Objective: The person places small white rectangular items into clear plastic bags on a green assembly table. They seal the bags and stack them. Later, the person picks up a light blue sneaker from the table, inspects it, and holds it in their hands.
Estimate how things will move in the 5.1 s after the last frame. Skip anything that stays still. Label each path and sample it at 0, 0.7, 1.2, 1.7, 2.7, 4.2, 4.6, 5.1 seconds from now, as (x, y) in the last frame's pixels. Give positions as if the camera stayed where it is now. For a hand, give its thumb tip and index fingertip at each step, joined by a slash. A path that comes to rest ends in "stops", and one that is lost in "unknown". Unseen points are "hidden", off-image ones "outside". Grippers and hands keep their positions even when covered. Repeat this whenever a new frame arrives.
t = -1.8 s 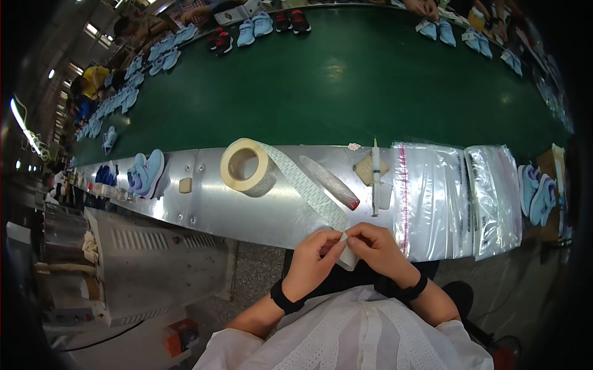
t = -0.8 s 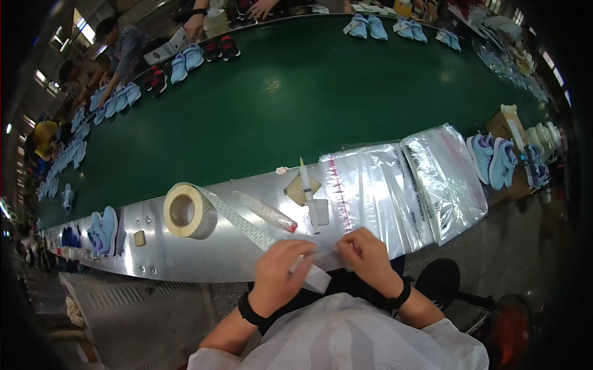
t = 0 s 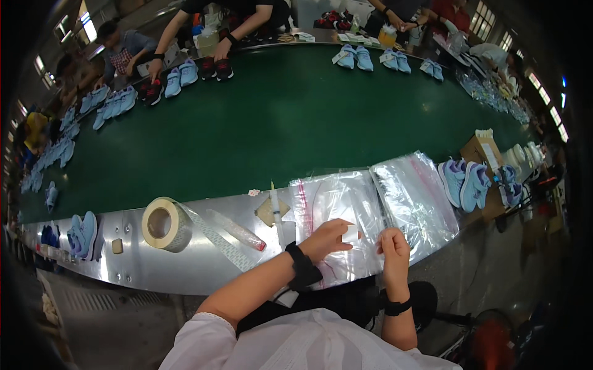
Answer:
roll of white labels with backing strip: (166, 224) (166, 224) (166, 225) (159, 227) (151, 234) (167, 230) stops
clear plastic bag: (337, 220) (340, 221) (409, 210) (412, 205) (412, 205) (412, 205) (412, 205) hidden
clear plastic bag: hidden hidden (332, 230) (332, 230) (332, 230) (337, 213) (337, 225) (416, 204)
small white label: hidden hidden hidden hidden (269, 275) (363, 236) hidden hidden
left hand: (349, 225)/(357, 228) (329, 263)/(330, 260) (244, 276)/(247, 285) (224, 264)/(236, 270) (257, 274)/(256, 274) (360, 231)/(363, 233) (318, 243)/(329, 254) (260, 261)/(271, 256)
right hand: (382, 234)/(377, 239) (354, 252)/(351, 248) (430, 239)/(435, 230) (272, 277)/(273, 276) (288, 279)/(298, 280) (381, 235)/(376, 235) (349, 261)/(350, 250) (455, 229)/(452, 228)

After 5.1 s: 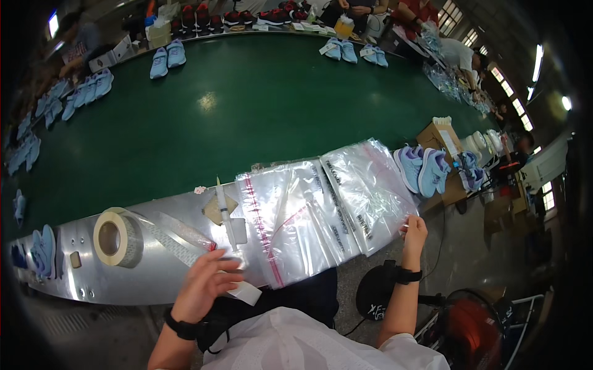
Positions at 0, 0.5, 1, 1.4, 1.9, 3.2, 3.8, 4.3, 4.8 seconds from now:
clear plastic bag: (295, 222) (295, 222) (295, 222) (295, 222) (295, 222) (293, 210) (361, 194) (369, 194) (369, 194)
small white label: hidden hidden (210, 292) (207, 282) (194, 271) hidden hidden hidden hidden
left hand: (211, 263)/(222, 256) (210, 272)/(213, 280) (211, 298)/(204, 291) (206, 289)/(207, 287) (197, 278)/(199, 272) (292, 208)/(308, 221) (283, 267)/(277, 268) (197, 283)/(198, 295) (189, 278)/(190, 283)
right hand: (414, 215)/(410, 215) (243, 276)/(239, 267) (216, 290)/(221, 289) (207, 284)/(222, 285) (249, 275)/(260, 274) (308, 263)/(311, 239) (376, 207)/(367, 210) (333, 247)/(330, 242) (235, 277)/(241, 275)

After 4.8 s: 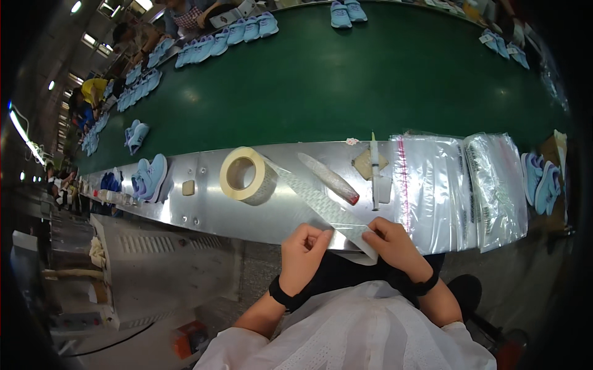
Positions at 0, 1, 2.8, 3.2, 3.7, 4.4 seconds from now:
roll of white labels with backing strip: (247, 176) (255, 167) stops
clear plastic bag: (431, 193) (431, 193) (432, 185) (485, 188) (497, 191) (497, 191)
small white label: hidden (348, 245) (443, 202) hidden hidden hidden
left hand: (321, 226)/(319, 232) (345, 251)/(346, 244) (423, 183)/(436, 203) (412, 215)/(406, 203) (324, 222)/(331, 225) (334, 236)/(325, 224)
right hand: (366, 236)/(370, 236) (352, 249)/(359, 249) (431, 245)/(444, 215) (503, 210)/(492, 212) (439, 236)/(439, 230) (360, 245)/(361, 245)

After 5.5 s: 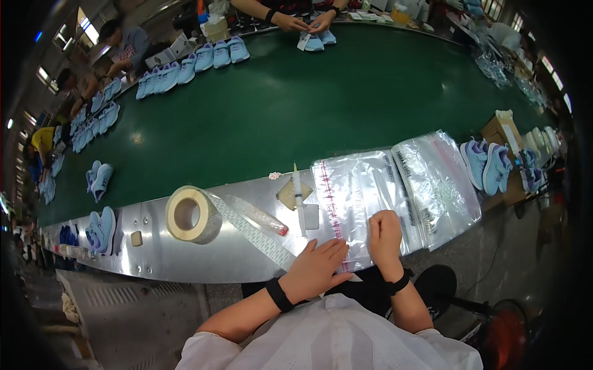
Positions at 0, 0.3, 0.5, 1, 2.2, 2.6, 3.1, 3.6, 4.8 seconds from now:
clear plastic bag: (363, 205) (362, 197) (360, 200) (370, 201) (441, 188) stops
small white label: hidden (369, 197) (375, 213) hidden hidden hidden hidden hidden hidden
small white label: hidden hidden hidden hidden hidden (269, 262) (302, 253) hidden (380, 218)
left hand: (348, 276)/(347, 245) (363, 202)/(379, 206) (374, 207)/(381, 210) (340, 217)/(355, 233) (263, 269)/(255, 279) (269, 268)/(266, 260) (296, 262)/(296, 250) (349, 275)/(347, 249) (345, 227)/(358, 242)
right hand: (371, 219)/(376, 220) (382, 217)/(379, 220) (403, 214)/(399, 218) (363, 246)/(367, 231) (286, 262)/(289, 260) (272, 262)/(271, 258) (318, 251)/(323, 250) (362, 225)/(368, 226) (377, 238)/(382, 229)

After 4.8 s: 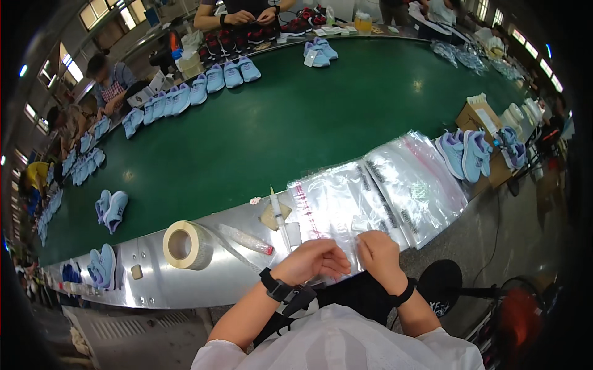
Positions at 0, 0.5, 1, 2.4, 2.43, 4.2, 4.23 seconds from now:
clear plastic bag: (340, 213) (415, 182) stops
clear plastic bag: hidden (345, 217) (345, 217) (345, 217) (345, 217) (342, 206) (342, 205)
left hand: (326, 238)/(341, 250) (286, 253)/(303, 251) (255, 277)/(265, 290) (284, 285)/(280, 279) (284, 285)/(280, 279) (363, 208)/(370, 215) (362, 205)/(371, 214)
right hand: (361, 244)/(364, 235) (463, 205)/(456, 209) (303, 271)/(302, 263) (256, 276)/(255, 274) (253, 277)/(251, 275) (371, 218)/(368, 218) (369, 224)/(367, 218)

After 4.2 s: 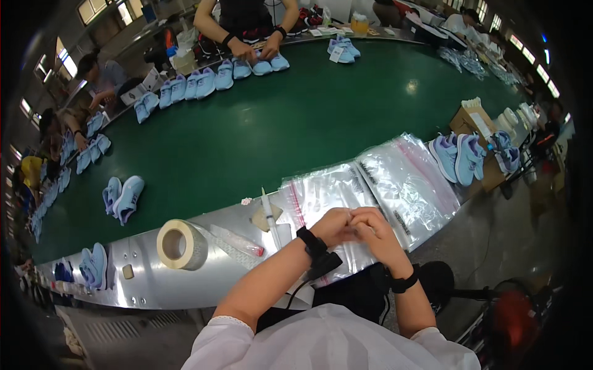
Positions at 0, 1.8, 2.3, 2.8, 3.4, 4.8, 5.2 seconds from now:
light blue sneaker: (129, 198) (141, 189) (126, 214) (145, 293) (268, 290) (265, 305) (267, 306)
light blue sneaker: (112, 194) (120, 187) (117, 217) (141, 271) stops
clear plastic bag: (332, 209) (405, 191) stops
left hand: (352, 210)/(362, 219) (143, 213)/(130, 197) (134, 236)/(125, 235) (177, 298)/(153, 293) (260, 306)/(249, 278) (255, 301)/(251, 267) (258, 302)/(257, 271)

